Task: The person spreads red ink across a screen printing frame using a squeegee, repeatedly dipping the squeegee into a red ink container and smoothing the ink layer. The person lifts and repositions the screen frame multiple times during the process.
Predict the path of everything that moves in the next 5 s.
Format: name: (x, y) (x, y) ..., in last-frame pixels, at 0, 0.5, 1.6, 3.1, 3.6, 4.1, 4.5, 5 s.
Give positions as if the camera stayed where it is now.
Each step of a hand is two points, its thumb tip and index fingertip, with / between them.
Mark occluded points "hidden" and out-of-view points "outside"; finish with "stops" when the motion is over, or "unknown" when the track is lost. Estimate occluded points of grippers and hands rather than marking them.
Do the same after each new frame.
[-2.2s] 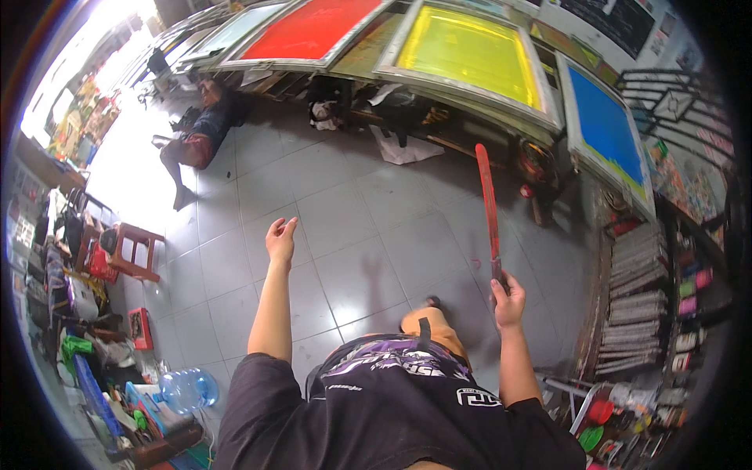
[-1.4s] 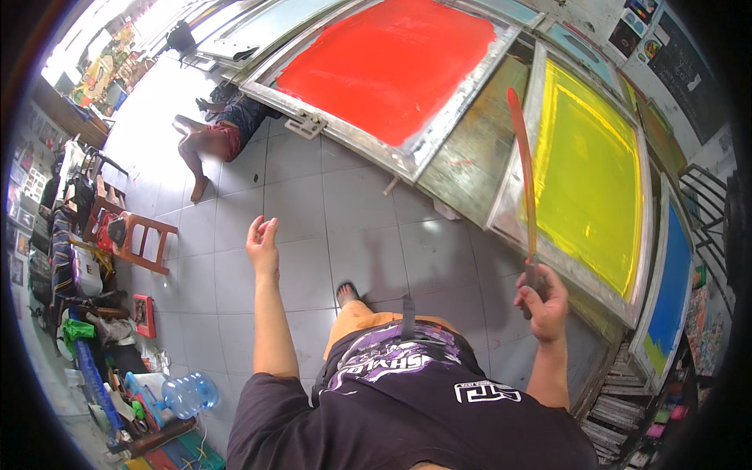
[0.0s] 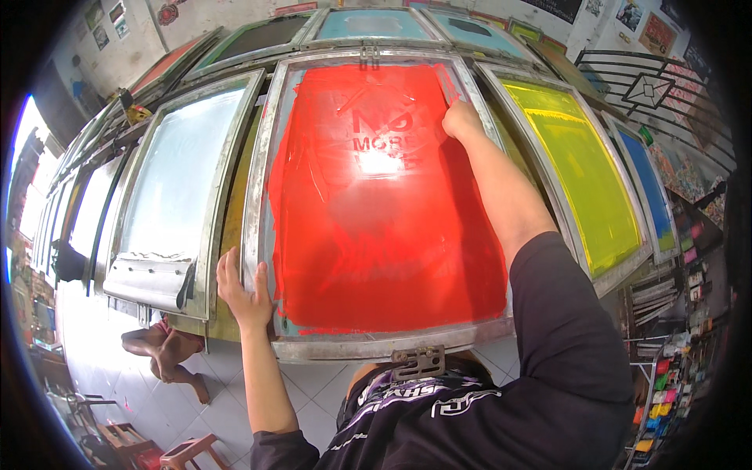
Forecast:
long ink spatula with dark handle: (448, 92) (417, 91) (359, 96) (347, 141) (357, 192) (393, 220) (439, 210) (529, 250)
red-inked screen printing frame: (382, 194) (377, 191) (361, 195) (364, 195) (365, 204) (370, 206) (373, 206) (429, 227)
left hand: (260, 265)/(234, 249) (262, 267)/(238, 251) (264, 268)/(241, 252) (248, 270)/(233, 254) (227, 275)/(225, 257) (211, 277)/(217, 257) (213, 277)/(217, 257) (227, 346)/(221, 309)
right hand: (451, 117)/(453, 114) (426, 116)/(429, 113) (375, 119)/(376, 112) (401, 153)/(381, 139) (424, 200)/(400, 188) (458, 247)/(433, 223) (494, 258)/(477, 226) (569, 312)/(544, 299)

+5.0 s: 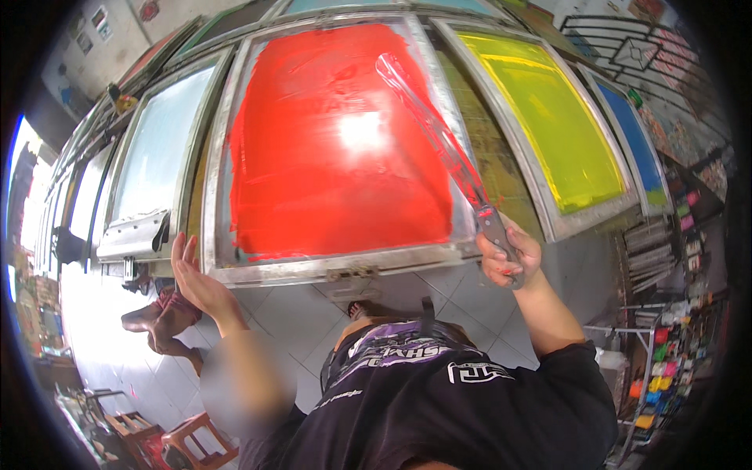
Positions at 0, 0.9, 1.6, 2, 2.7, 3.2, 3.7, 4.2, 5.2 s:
long ink spatula with dark handle: (452, 159) (653, 351) (669, 361) (665, 345) (654, 334) (653, 341) (648, 364) (644, 364) (647, 346)
left hand: (177, 261)/(177, 235) (625, 264)/(625, 252) (657, 306)/(656, 304) (653, 320)/(653, 312) (647, 333)/(652, 323) (649, 334)/(654, 318) stops
right hand: (513, 227)/(479, 212) (640, 380)/(643, 365) (661, 373)/(659, 364) (657, 353)/(655, 352) (646, 343)/(647, 344) (646, 352)/(646, 351) (641, 370)/(642, 370) (638, 373)/(639, 373) (642, 360)/(642, 361)

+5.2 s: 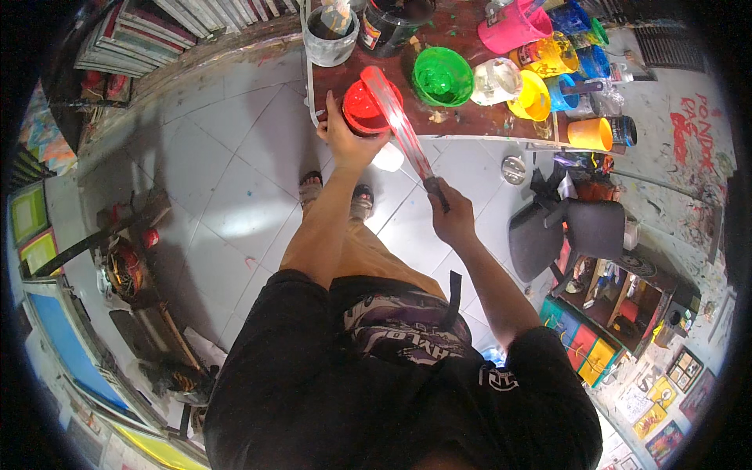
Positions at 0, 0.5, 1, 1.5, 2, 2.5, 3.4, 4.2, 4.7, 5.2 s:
long ink spatula with dark handle: (405, 137) (443, 180) (446, 125) (441, 169) (428, 175) (432, 159) (444, 155) (392, 123) (438, 169) (442, 134)
right hand: (431, 196)/(436, 179) (481, 240)/(482, 224) (462, 211)/(461, 191) (475, 218)/(481, 210) (460, 227)/(465, 219) (474, 217)/(480, 204) (465, 195)/(468, 175) (440, 176)/(435, 158) (486, 218)/(481, 199) (472, 201)/(459, 185)

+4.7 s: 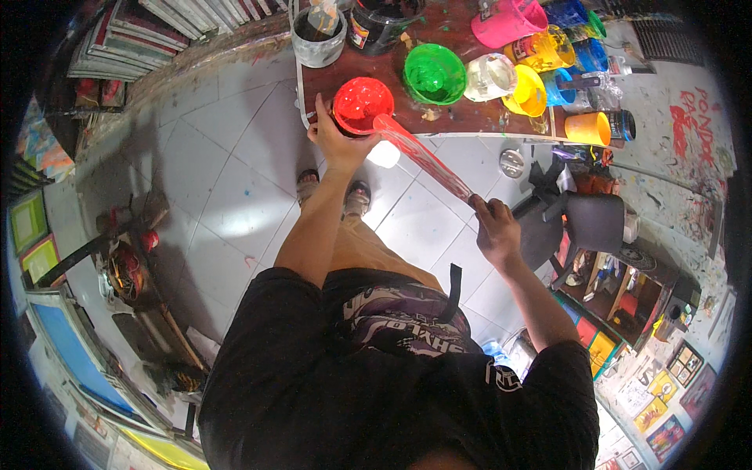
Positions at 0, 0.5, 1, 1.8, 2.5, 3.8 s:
long ink spatula with dark handle: (432, 167) (434, 133) (407, 154) (434, 176) (317, 228) outside
red ink container: (363, 107) (361, 106) (362, 106) (362, 114) (341, 195) hidden
left hand: (385, 132)/(320, 96) (382, 127)/(320, 95) (386, 132)/(319, 96) (378, 135)/(313, 100) (228, 372)/(191, 409) outside
right hand: (482, 216)/(475, 197) (466, 200)/(453, 183) (439, 201)/(429, 196) (463, 220)/(453, 217) (375, 277)/(369, 248) outside

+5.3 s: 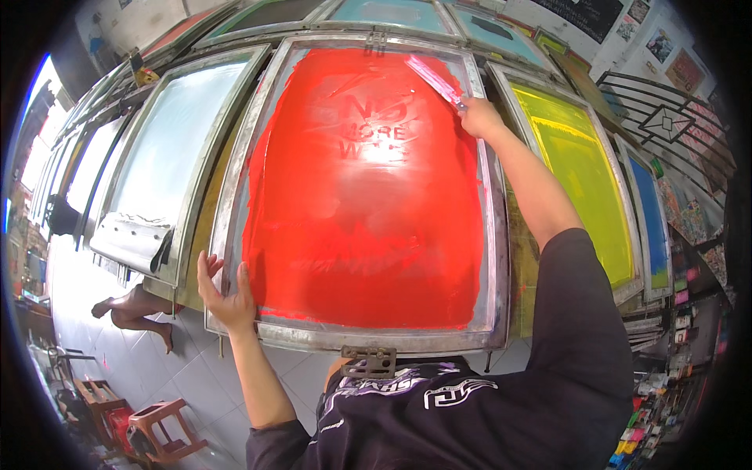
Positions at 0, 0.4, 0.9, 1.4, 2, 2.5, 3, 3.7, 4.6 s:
long ink spatula with dark handle: (443, 89) (407, 96) (374, 96) (354, 124) (338, 200) (346, 255) (375, 227) (452, 138) (398, 95)
red-inked screen printing frame: (370, 182) (363, 186) (360, 187) (354, 191) (345, 204) (349, 214) (349, 215) (362, 190) (361, 187)
left hand: (241, 264)/(202, 252) (242, 263)/(206, 251) (244, 264)/(209, 251) (244, 263)/(211, 252) (229, 266)/(204, 254) (218, 270)/(202, 255) (216, 270)/(202, 255) (209, 276)/(197, 259) (214, 278)/(202, 259)
right hand: (460, 114)/(461, 106) (431, 123)/(432, 115) (399, 122)/(402, 116) (388, 142)/(377, 119) (399, 210)/(379, 191) (417, 253)/(390, 239) (449, 250)/(426, 230) (486, 162)/(471, 165) (415, 113)/(412, 104)

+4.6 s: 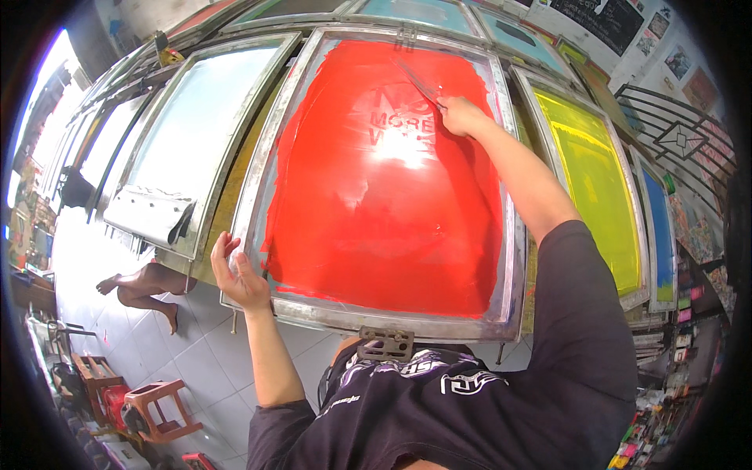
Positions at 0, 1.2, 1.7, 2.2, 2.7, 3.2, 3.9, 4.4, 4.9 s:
long ink spatula with dark handle: (425, 90) (481, 94) (490, 105) (479, 125) (440, 119) (408, 118) (399, 95) (434, 99) (410, 95)
red-inked screen printing frame: (388, 174) (392, 171) (390, 172) (388, 170) (381, 172) (376, 169) stops
left hand: (235, 251)/(224, 233) (236, 251)/(225, 232) (234, 255)/(225, 233) (239, 257)/(230, 233) (245, 260)/(235, 235) stops
right hand: (441, 108)/(438, 100) (481, 115)/(487, 112) (499, 144)/(506, 127) (475, 155)/(482, 150) (435, 154)/(438, 149) (415, 152)/(420, 145) (406, 119)/(404, 112) (436, 124)/(440, 124) (421, 119)/(422, 114)

